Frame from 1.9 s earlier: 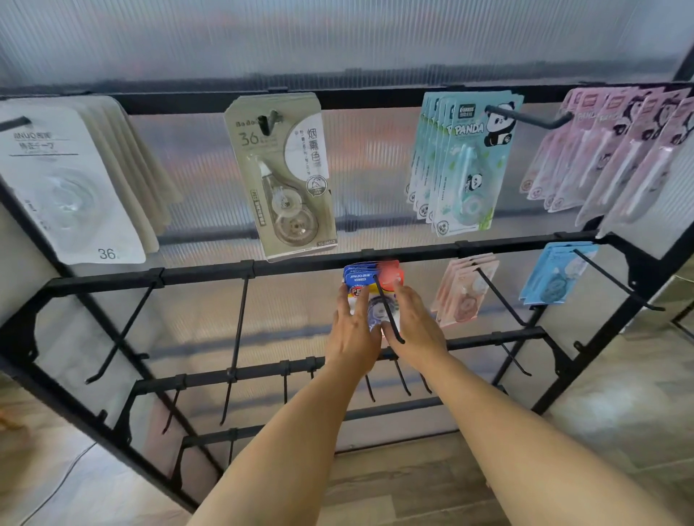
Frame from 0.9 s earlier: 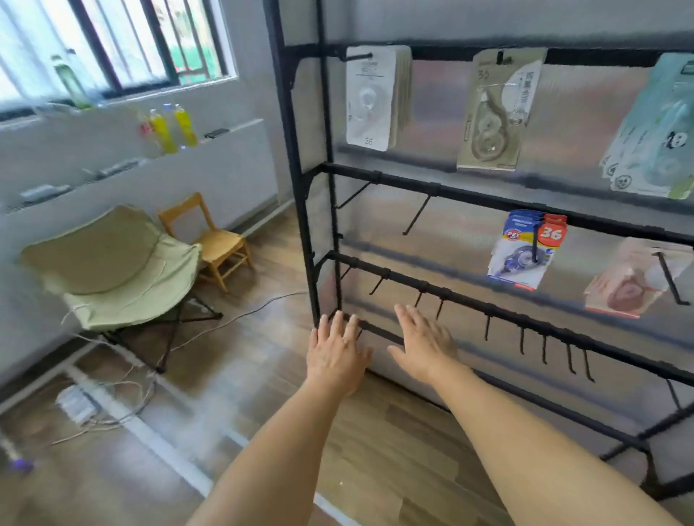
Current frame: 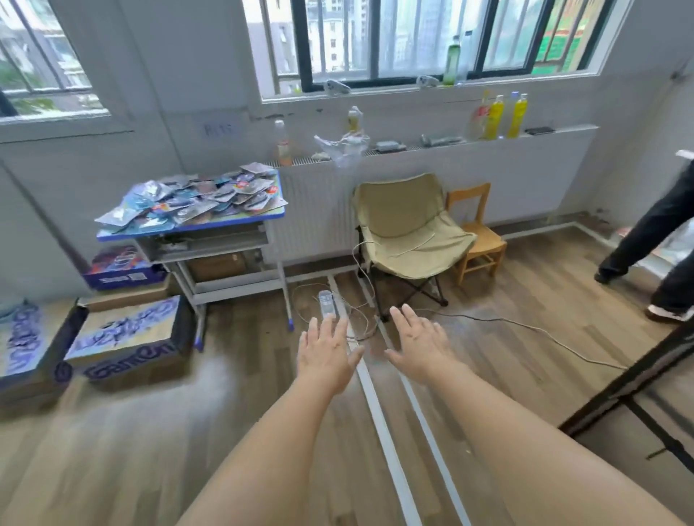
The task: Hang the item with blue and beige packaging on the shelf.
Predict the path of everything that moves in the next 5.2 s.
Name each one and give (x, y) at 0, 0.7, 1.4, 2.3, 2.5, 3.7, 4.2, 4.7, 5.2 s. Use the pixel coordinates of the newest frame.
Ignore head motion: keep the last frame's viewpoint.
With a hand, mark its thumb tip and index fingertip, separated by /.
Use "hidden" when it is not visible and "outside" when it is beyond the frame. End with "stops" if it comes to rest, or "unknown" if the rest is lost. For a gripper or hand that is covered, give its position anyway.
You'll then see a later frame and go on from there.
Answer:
beige correction tape pack: hidden (194, 209) (194, 209) (194, 204) (195, 209) (197, 212) (203, 210) (212, 198) (231, 195)
left hand: (361, 340)/(343, 310) (248, 245)/(231, 231) (187, 213)/(175, 205) (189, 216)/(183, 205) (187, 222)/(186, 208) (180, 216)/(180, 206) (172, 217)/(174, 203) (169, 225)/(179, 219) (193, 210)/(183, 201)
right hand: (384, 345)/(392, 302) (272, 240)/(274, 213) (214, 204)/(218, 186) (204, 200)/(209, 197) (202, 205)/(207, 203) (189, 216)/(201, 206) (199, 216)/(204, 206) (205, 208)/(213, 195) (223, 207)/(233, 192)

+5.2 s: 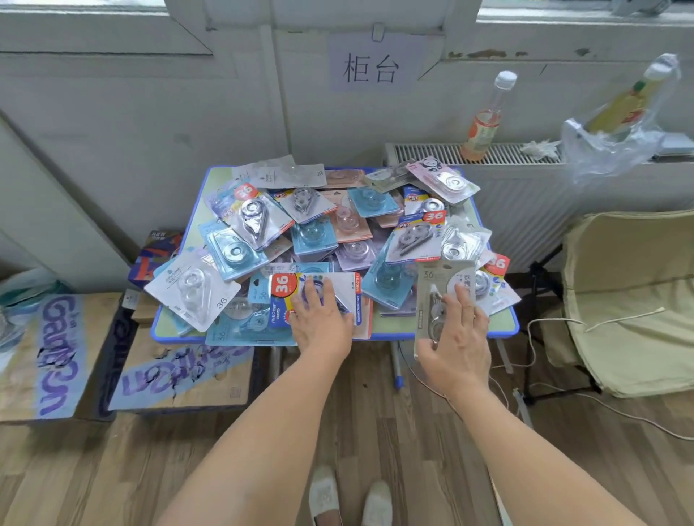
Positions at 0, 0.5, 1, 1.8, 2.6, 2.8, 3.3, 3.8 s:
blue correction tape pack with red 36: (316, 299) (329, 301) (329, 303) (334, 303) (374, 269) (416, 265) (568, 401) outside
beige correction tape pack: (445, 307) (412, 331) (449, 308) (417, 286) (466, 276) (517, 290) outside hidden
left hand: (345, 307)/(322, 275) (341, 308)/(345, 282) (338, 316)/(330, 274) (368, 341)/(353, 281) (403, 313)/(394, 254) (438, 323)/(441, 257) (561, 485)/(620, 413) outside
right hand: (426, 337)/(446, 294) (404, 359)/(404, 311) (430, 347)/(443, 312) (400, 313)/(417, 274) (440, 305)/(463, 260) (480, 317)/(513, 273) outside unknown

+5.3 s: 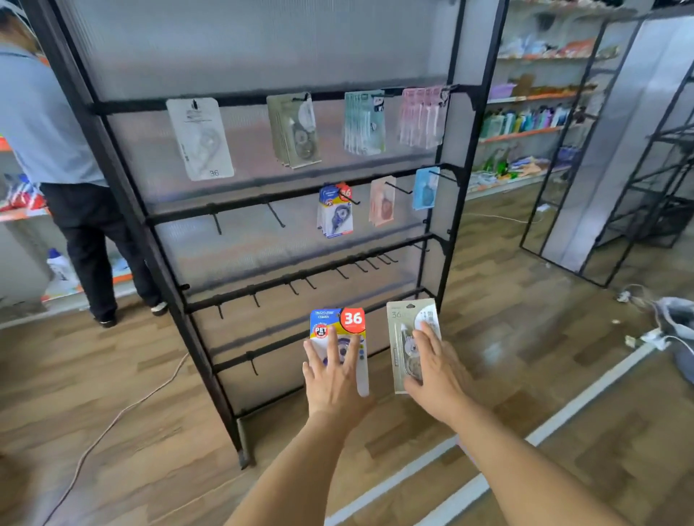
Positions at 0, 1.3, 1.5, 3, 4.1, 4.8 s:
blue correction tape pack with red 36: (338, 349) (284, 190) (283, 196) (368, 225) (363, 223) (350, 217)
beige correction tape pack: (414, 345) (321, 135) (317, 135) (300, 131) stops
left hand: (370, 386)/(352, 329) (318, 216)/(295, 173) (317, 222)/(293, 178) (397, 242)/(371, 210) (391, 243)/(367, 214) (364, 234)/(353, 209)
right hand: (404, 369)/(413, 324) (322, 150)/(323, 110) (318, 148)/(318, 111) (378, 219)/(378, 202) (373, 219)/(368, 206) (362, 215)/(355, 199)

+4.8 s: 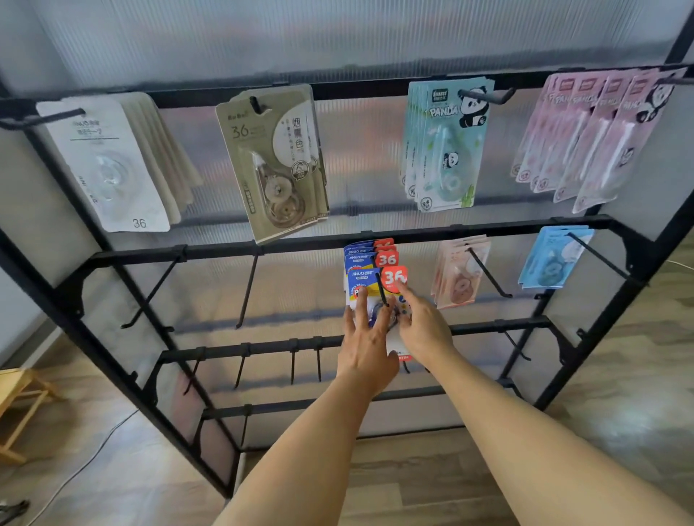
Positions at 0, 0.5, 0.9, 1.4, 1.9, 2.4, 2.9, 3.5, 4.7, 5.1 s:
blue correction tape pack with red 36: (380, 307) (373, 285) stops
left hand: (396, 346)/(387, 294) (386, 324)/(379, 278) (372, 344)/(369, 291) (347, 399)/(331, 335) outside/(109, 499) unknown
right hand: (401, 310)/(398, 275) (384, 295)/(389, 260) (396, 310)/(403, 274) (385, 352)/(389, 306) (197, 505)/(188, 428) outside unknown

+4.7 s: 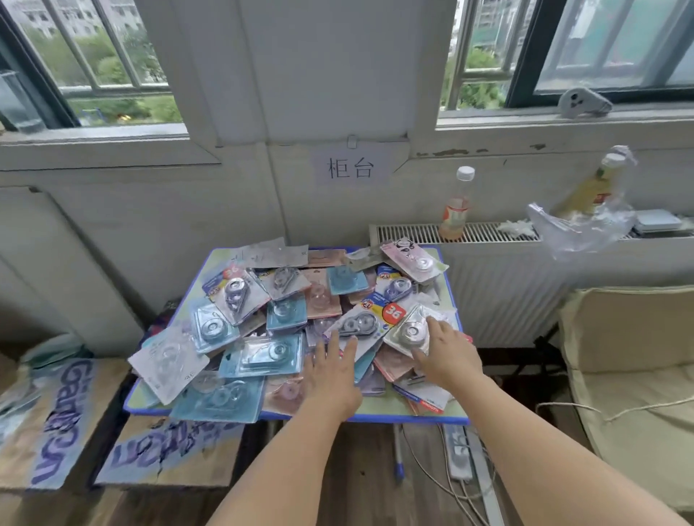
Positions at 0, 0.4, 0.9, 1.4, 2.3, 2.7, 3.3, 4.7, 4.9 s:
blue correction tape pack with red 36: (363, 323) (372, 321) (373, 327) (365, 320) outside outside hidden hidden hidden
beige correction tape pack: (418, 331) (417, 328) (419, 325) (434, 327) outside hidden hidden hidden hidden
left hand: (356, 379)/(352, 331) (368, 340)/(363, 305) (376, 334)/(373, 306) (371, 323)/(368, 297) outside unknown
right hand: (411, 342)/(428, 311) (402, 327)/(429, 305) (400, 327)/(422, 301) (415, 338)/(443, 311) outside unknown

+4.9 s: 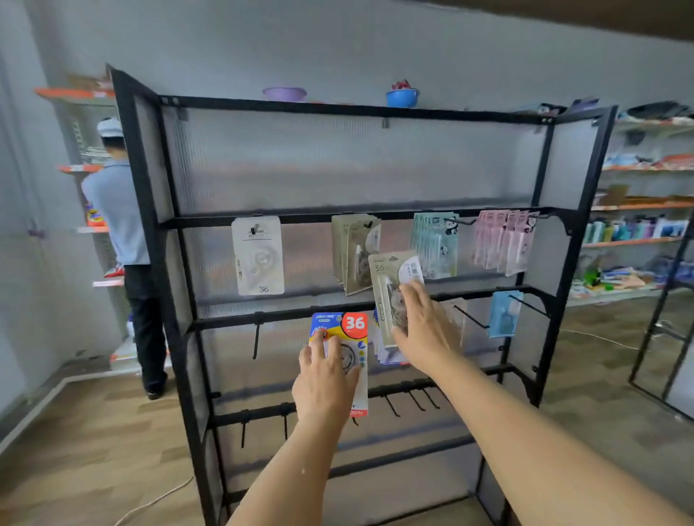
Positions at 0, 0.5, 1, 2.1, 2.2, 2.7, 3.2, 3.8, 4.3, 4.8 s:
blue correction tape pack with red 36: (339, 362) (329, 328) (329, 329) (429, 378) (429, 371) (424, 365) (406, 343) (399, 332) (404, 336) (404, 336)
beige correction tape pack: (398, 298) (376, 257) (370, 261) (356, 252) stops
left hand: (359, 358)/(336, 331) (347, 322)/(324, 298) (346, 326)/(326, 301) (435, 379)/(417, 356) (436, 374)/(419, 352) (435, 370)/(417, 343) (414, 357)/(401, 328) (406, 352)/(395, 323) (406, 393)/(387, 364) outside/(279, 525)
right hand: (394, 321)/(402, 277) (375, 277)/(380, 237) (364, 276)/(375, 238) (429, 373)/(431, 340) (429, 367)/(432, 334) (428, 361)/(431, 333) (410, 344)/(413, 320) (402, 341)/(407, 313) (415, 376)/(411, 344) outside/(308, 475)

